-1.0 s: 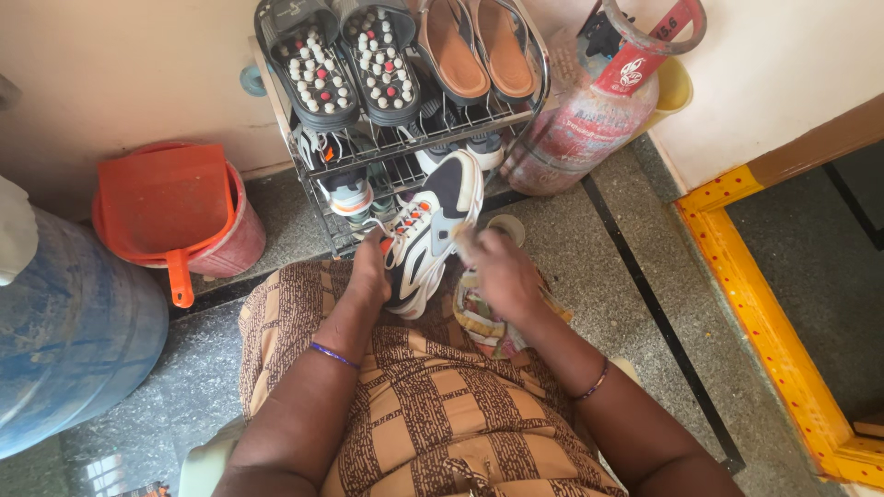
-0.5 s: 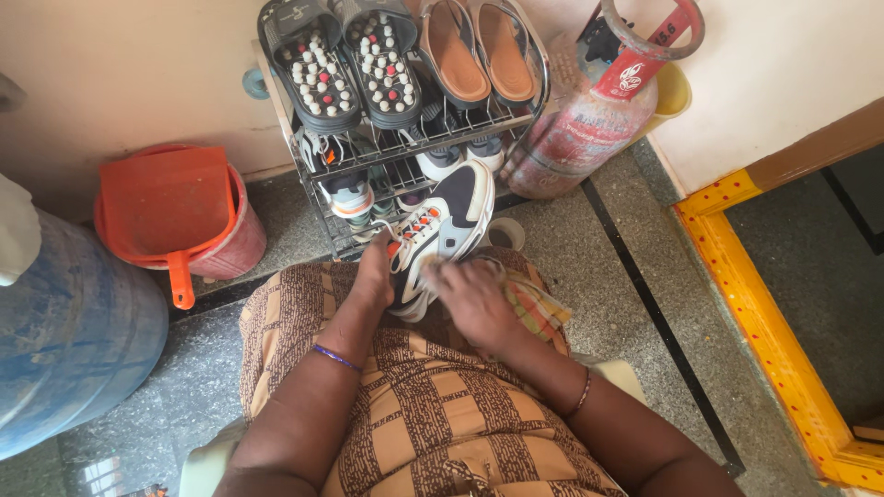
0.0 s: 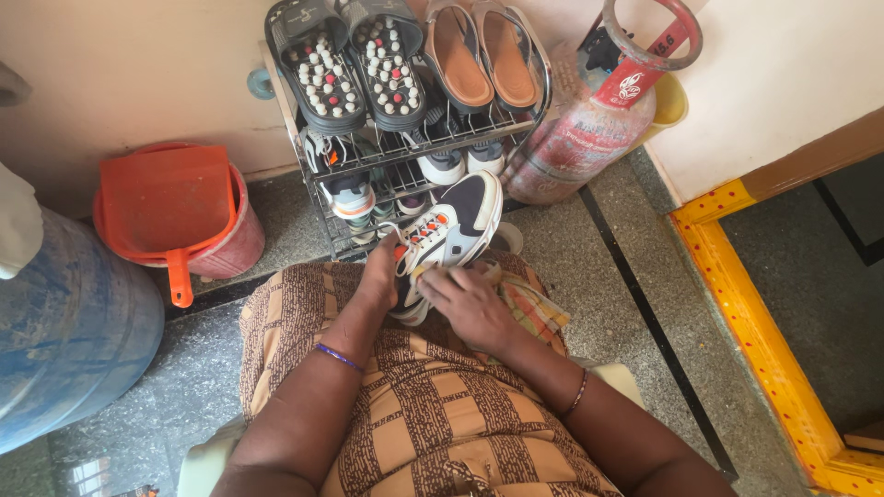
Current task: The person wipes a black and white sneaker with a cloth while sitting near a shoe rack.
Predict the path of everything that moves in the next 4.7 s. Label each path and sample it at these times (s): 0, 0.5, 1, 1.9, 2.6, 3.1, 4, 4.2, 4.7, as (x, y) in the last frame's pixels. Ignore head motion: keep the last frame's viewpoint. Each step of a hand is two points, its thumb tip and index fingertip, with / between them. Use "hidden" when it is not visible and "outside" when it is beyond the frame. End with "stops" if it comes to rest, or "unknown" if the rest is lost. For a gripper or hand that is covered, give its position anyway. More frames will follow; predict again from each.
right hand: (456, 289)/(421, 277) (469, 276)/(449, 238) (447, 297)/(404, 288) (458, 284)/(426, 270) (473, 277)/(457, 233) (466, 283)/(445, 244) (454, 299)/(415, 287) (445, 307)/(411, 301) (452, 304)/(432, 306)

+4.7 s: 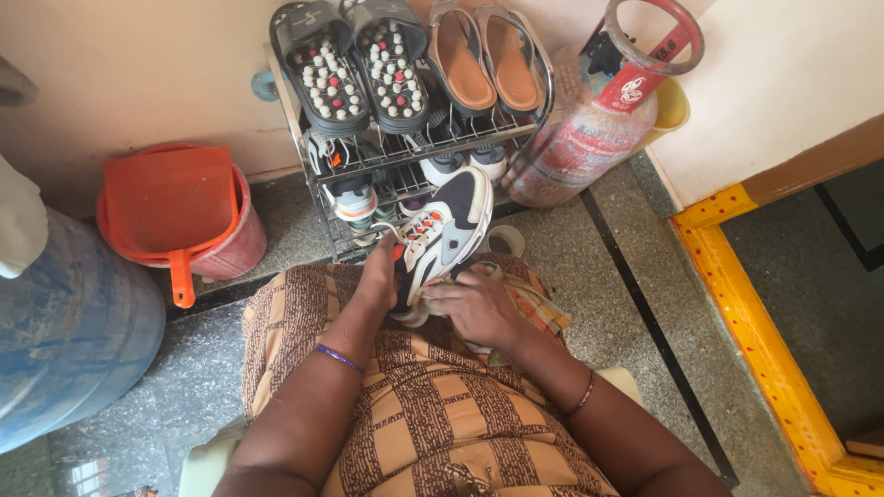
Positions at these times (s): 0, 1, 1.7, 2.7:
right hand: (453, 307)/(433, 309) (454, 305)/(419, 290) (448, 312)/(426, 310) (467, 281)/(441, 248)

